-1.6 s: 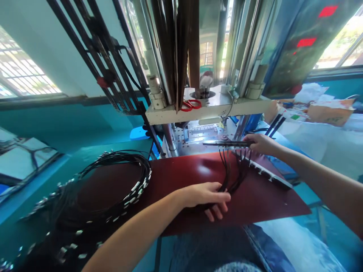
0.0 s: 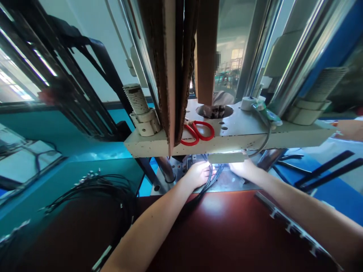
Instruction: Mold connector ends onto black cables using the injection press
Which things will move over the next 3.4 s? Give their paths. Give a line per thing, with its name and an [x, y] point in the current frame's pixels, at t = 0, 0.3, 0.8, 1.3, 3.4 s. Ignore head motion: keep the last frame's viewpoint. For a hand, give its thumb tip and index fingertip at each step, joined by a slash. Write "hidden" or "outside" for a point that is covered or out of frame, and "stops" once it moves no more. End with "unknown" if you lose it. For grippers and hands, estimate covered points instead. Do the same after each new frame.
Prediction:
bundle of black cables: [204, 187] [200, 189] [201, 196] [202, 196] [200, 198]
left hand: [210, 162]/[212, 163] [211, 164]/[210, 163] [215, 164]/[214, 160] [223, 171]/[223, 156] [195, 153]/[199, 148]
right hand: [225, 158]/[219, 159] [225, 161]/[220, 160] [230, 162]/[224, 160] [229, 162]/[227, 165] [224, 152]/[220, 154]

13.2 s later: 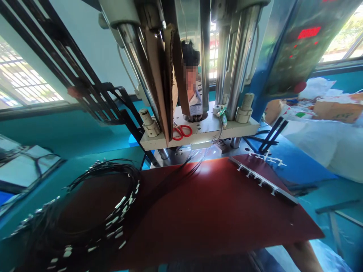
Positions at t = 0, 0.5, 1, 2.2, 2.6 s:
metal fixture bar: [263, 180] [263, 180] [258, 177] [256, 185] [257, 185]
right hand: [279, 230]/[283, 233] [278, 232]/[278, 230] [288, 199]/[281, 187] unknown

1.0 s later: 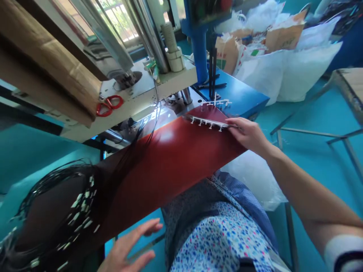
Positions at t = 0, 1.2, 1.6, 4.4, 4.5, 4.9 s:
metal fixture bar: [210, 122] [208, 131] [207, 132] [219, 125] stops
left hand: [153, 234]/[156, 211] [184, 134]/[185, 128] [184, 133]/[185, 128] unknown

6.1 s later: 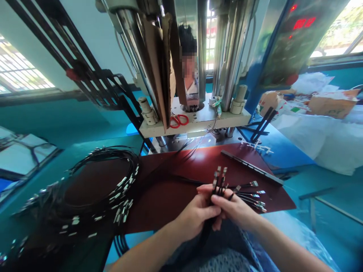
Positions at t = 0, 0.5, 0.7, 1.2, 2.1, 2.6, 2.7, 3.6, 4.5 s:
metal fixture bar: [251, 167] [251, 167] [251, 167] [251, 167] [246, 167] [224, 172] [224, 173] [227, 171] [226, 170]
bundle of black cables: [211, 212] [220, 208] [218, 205] [222, 203] [214, 205] [211, 212] [211, 210] [209, 211] [207, 205]
left hand: [222, 207]/[225, 200] [238, 200]/[232, 192] [232, 188]/[230, 186] [242, 193]/[236, 187] [227, 181]/[223, 184] [235, 195]/[225, 198] [235, 195]/[225, 198] [230, 189]/[223, 193] [224, 184]/[219, 186]
right hand: [212, 195]/[201, 188] [225, 173]/[213, 171] [231, 171]/[217, 170] [232, 166]/[218, 166] [267, 186]/[265, 186] [233, 181]/[223, 184] [232, 183]/[223, 186] [236, 186]/[230, 174] [235, 185]/[229, 173]

